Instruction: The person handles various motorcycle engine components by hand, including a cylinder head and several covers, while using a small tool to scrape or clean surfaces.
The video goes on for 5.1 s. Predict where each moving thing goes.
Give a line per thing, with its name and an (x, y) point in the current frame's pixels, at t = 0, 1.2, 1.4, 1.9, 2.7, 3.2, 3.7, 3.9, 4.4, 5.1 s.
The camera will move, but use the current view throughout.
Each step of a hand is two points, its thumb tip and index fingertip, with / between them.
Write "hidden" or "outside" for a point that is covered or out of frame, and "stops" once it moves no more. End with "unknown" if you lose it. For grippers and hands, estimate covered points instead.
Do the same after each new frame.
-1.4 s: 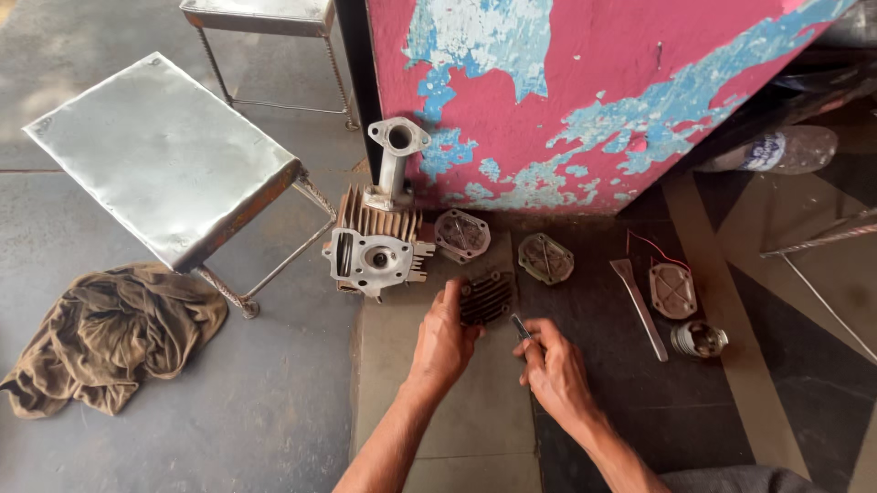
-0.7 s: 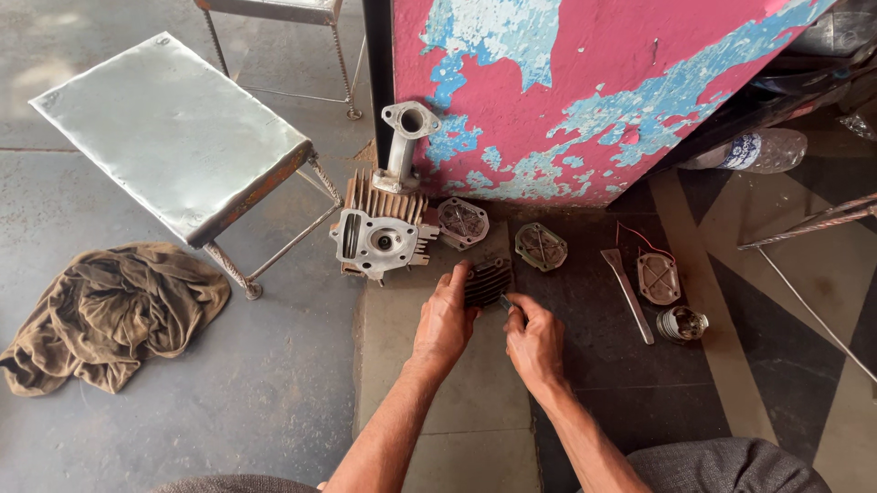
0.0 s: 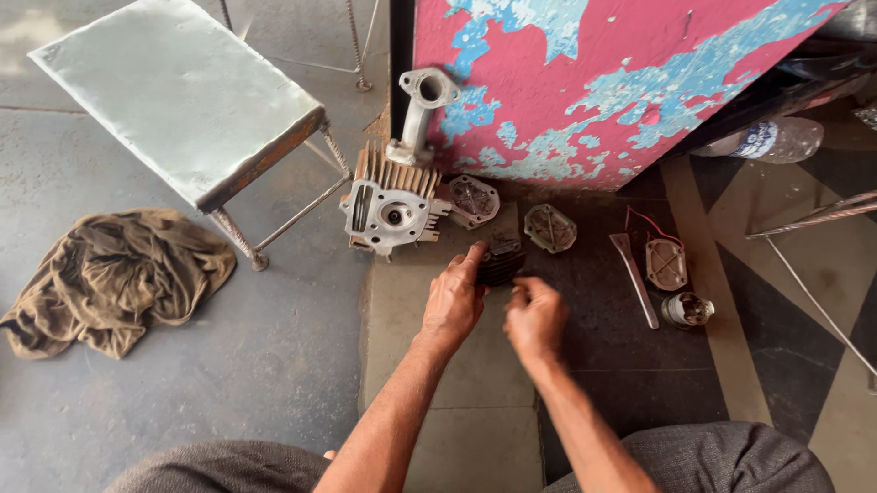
small thin scraper blade: (518, 285) (501, 300) (517, 289) (507, 291) (507, 295) (502, 293) (507, 290) (515, 285) (523, 283) (548, 287)
left hand: (481, 290)/(483, 243) (479, 287)/(480, 241) (478, 288)/(477, 241) (475, 288)/(479, 242) (479, 288)/(480, 244) (480, 288)/(481, 244) (478, 287)/(480, 244) (479, 288)/(478, 245) (482, 268)/(476, 259) (484, 268)/(471, 238)
right hand: (511, 288)/(506, 280) (507, 306)/(502, 295) (518, 298)/(513, 289) (506, 291)/(502, 280) (511, 300)/(507, 289) (504, 294)/(501, 283) (506, 295)/(501, 284) (517, 297)/(509, 287) (526, 292)/(518, 282) (548, 299)/(547, 290)

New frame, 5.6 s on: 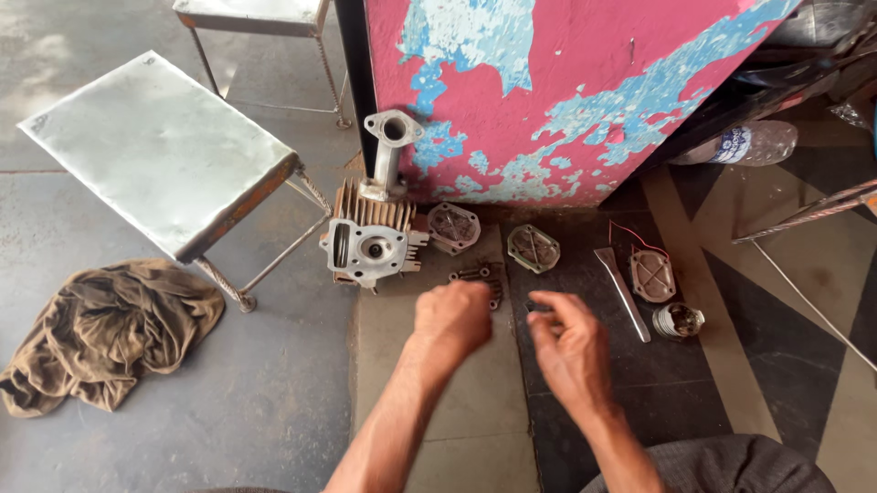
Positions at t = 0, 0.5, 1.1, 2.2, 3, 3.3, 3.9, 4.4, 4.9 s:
dark finned engine cover: (478, 282) (478, 282) (478, 282) (478, 282) (478, 282) (478, 282) (469, 281) (477, 293) (474, 301)
left hand: (477, 313)/(477, 311) (593, 433)/(593, 434) (598, 456)/(606, 448) (526, 459)/(535, 434) (465, 399)/(457, 391) (460, 384)/(469, 376) (445, 346)/(454, 295) (458, 336)/(454, 273) (447, 324)/(462, 275)
right hand: (535, 322)/(535, 301) (520, 327)/(525, 308) (516, 328)/(524, 301) (500, 327)/(503, 303) (490, 320)/(500, 286) (493, 315)/(505, 289) (464, 306)/(467, 262) (470, 323)/(473, 266) (471, 327)/(471, 273)

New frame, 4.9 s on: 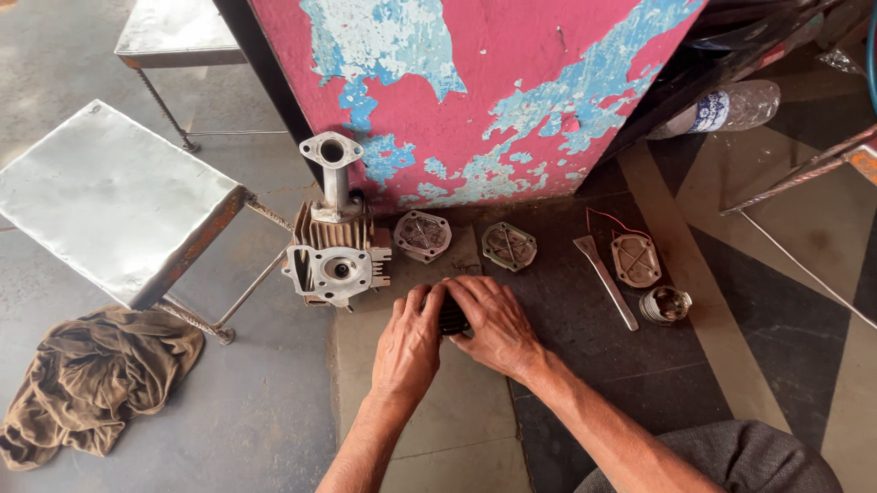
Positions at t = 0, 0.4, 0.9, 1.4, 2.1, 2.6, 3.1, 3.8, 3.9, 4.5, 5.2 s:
dark finned engine cover: (451, 311) (465, 289) (463, 296) (457, 305) (448, 320) (429, 312) (393, 314) (387, 319) (385, 320) (355, 325) (355, 325)
metal cover with green gasket: (508, 246) (508, 246) (508, 246) (508, 246) (508, 246) (508, 246) (508, 246) (508, 246) (509, 249) (453, 305) (450, 306)
left hand: (429, 336)/(436, 284) (419, 321)/(430, 295) (442, 326)/(425, 281) (481, 311)/(455, 264) (443, 282)/(436, 268) (445, 333)/(411, 284) (382, 333)/(373, 307) (410, 343)/(399, 324) (419, 342)/(405, 321) (453, 360)/(433, 286) (447, 335)/(431, 285)
right hand: (456, 335)/(449, 280) (464, 314)/(479, 260) (466, 323)/(470, 269) (466, 291)/(454, 272) (479, 308)/(493, 269) (571, 294)/(591, 273) (572, 285)/(591, 268) (533, 263)/(556, 227) (520, 265)/(544, 222) (465, 331)/(462, 271) (612, 265)/(644, 247)

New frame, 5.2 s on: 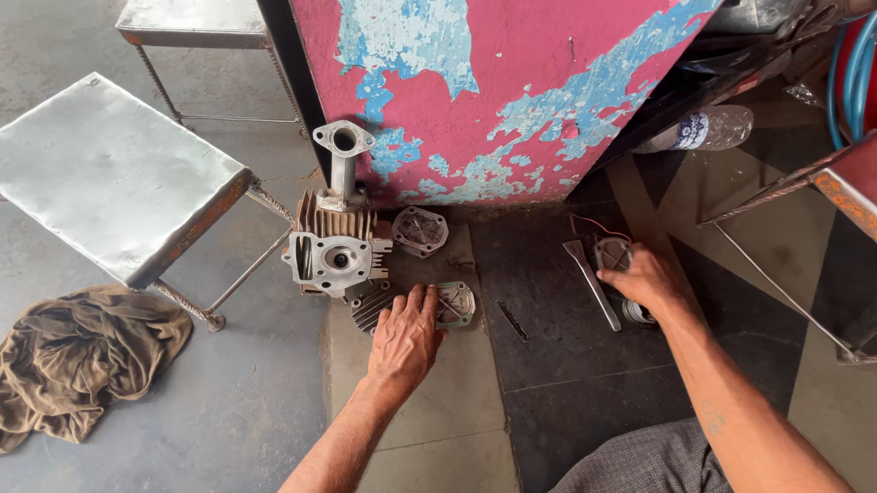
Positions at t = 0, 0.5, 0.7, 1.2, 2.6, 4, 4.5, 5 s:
small thin scraper blade: (513, 320) (513, 320) (513, 320) (513, 320) (513, 320) (515, 312) (518, 314) (505, 301)
metal cover with green gasket: (451, 304) (441, 288) (439, 282) (431, 277) (413, 295) (400, 310) (431, 305) (384, 331)
grey cross-ribbed metal cover: (614, 256) (504, 295) (485, 292) (487, 293) (476, 288) (471, 300) stops
thin red wire: (592, 225) (592, 225) (592, 225) hidden (636, 258) (633, 269) stops
left hand: (443, 335)/(429, 285) (424, 311)/(418, 283) (420, 302)/(415, 284) (490, 333)/(472, 268) (492, 322)/(460, 266) (478, 337)/(444, 267) (436, 321)/(418, 277) (493, 332)/(451, 262)
right hand: (600, 273)/(629, 257) (493, 315)/(530, 274) (466, 311)/(507, 276) (514, 275)/(512, 245) (661, 243)/(685, 221) (522, 316)/(513, 297) (513, 322)/(513, 306) (508, 307)/(504, 290)

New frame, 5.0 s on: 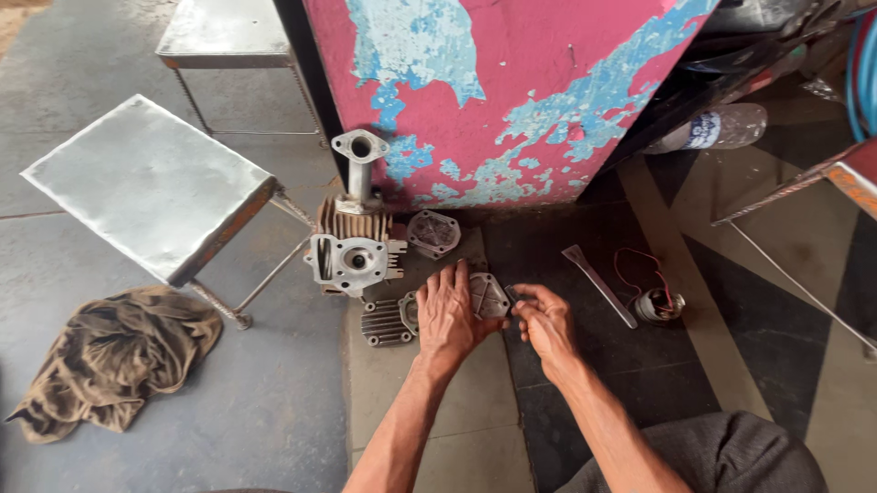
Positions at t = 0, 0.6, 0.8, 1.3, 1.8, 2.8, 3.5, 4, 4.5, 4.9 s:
small thin scraper blade: (513, 296) (512, 313) (509, 312) (493, 298) (493, 303) (486, 293) (528, 290) (519, 309) (527, 308) (519, 301)
metal cover with green gasket: (415, 311) (415, 311) (415, 311) (415, 311) (415, 311) (415, 311) (415, 311) (456, 286) (491, 268) (467, 257)
grey cross-ribbed metal cover: (485, 297) (474, 300) (474, 301) (475, 301) (475, 301) (472, 301) (476, 303) (491, 313) (498, 332) (481, 322)
left hand: (502, 329)/(461, 261) (490, 336)/(453, 273) (488, 334)/(451, 273) (486, 335)/(450, 275) (485, 333)/(450, 274) (484, 331)/(451, 274) (467, 342)/(442, 263) (456, 318)/(443, 279) (493, 317)/(464, 267) (483, 362)/(457, 297)
right hand: (517, 305)/(513, 290) (509, 319)/(513, 299) (510, 318)/(511, 300) (510, 312)/(499, 295) (515, 313)/(503, 296) (510, 303)/(497, 284) (538, 305)/(530, 281) (494, 320)/(513, 303) (501, 336)/(520, 313) (520, 310)/(514, 298)

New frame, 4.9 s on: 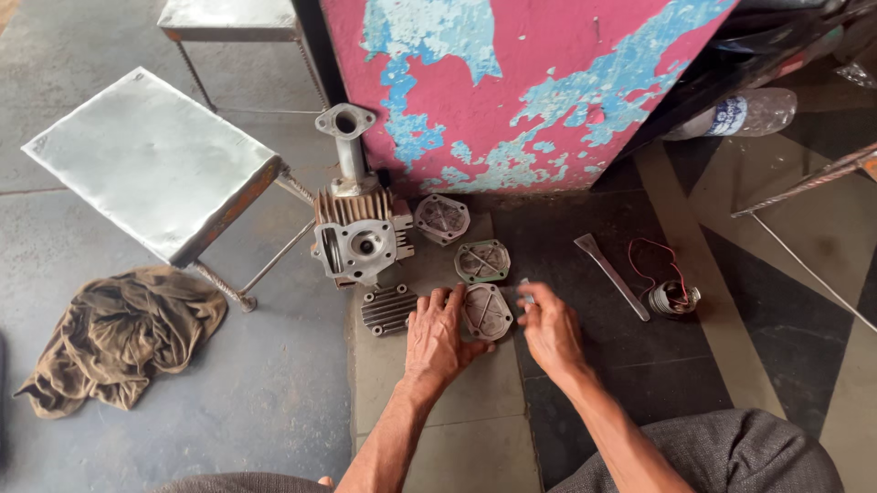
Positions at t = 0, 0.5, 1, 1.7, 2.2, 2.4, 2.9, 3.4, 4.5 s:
small thin scraper blade: (525, 292) (508, 315) (508, 308) (504, 293) (502, 284) (504, 287) (506, 288) (502, 277) (498, 277)
grey cross-ribbed metal cover: (485, 312) (480, 309) (480, 303) (479, 285) stops
left hand: (486, 353)/(461, 286) (492, 349)/(461, 280) (490, 343)/(460, 276) (489, 323)/(456, 257) (488, 320)/(456, 256) stops
right hand: (525, 301)/(519, 288) (511, 322)/(507, 304) (514, 319)/(514, 299) (510, 302)/(508, 282) (509, 299)/(508, 278) (513, 301)/(510, 282) (521, 297)/(511, 280) (515, 288)/(508, 271) (511, 286)/(501, 266)

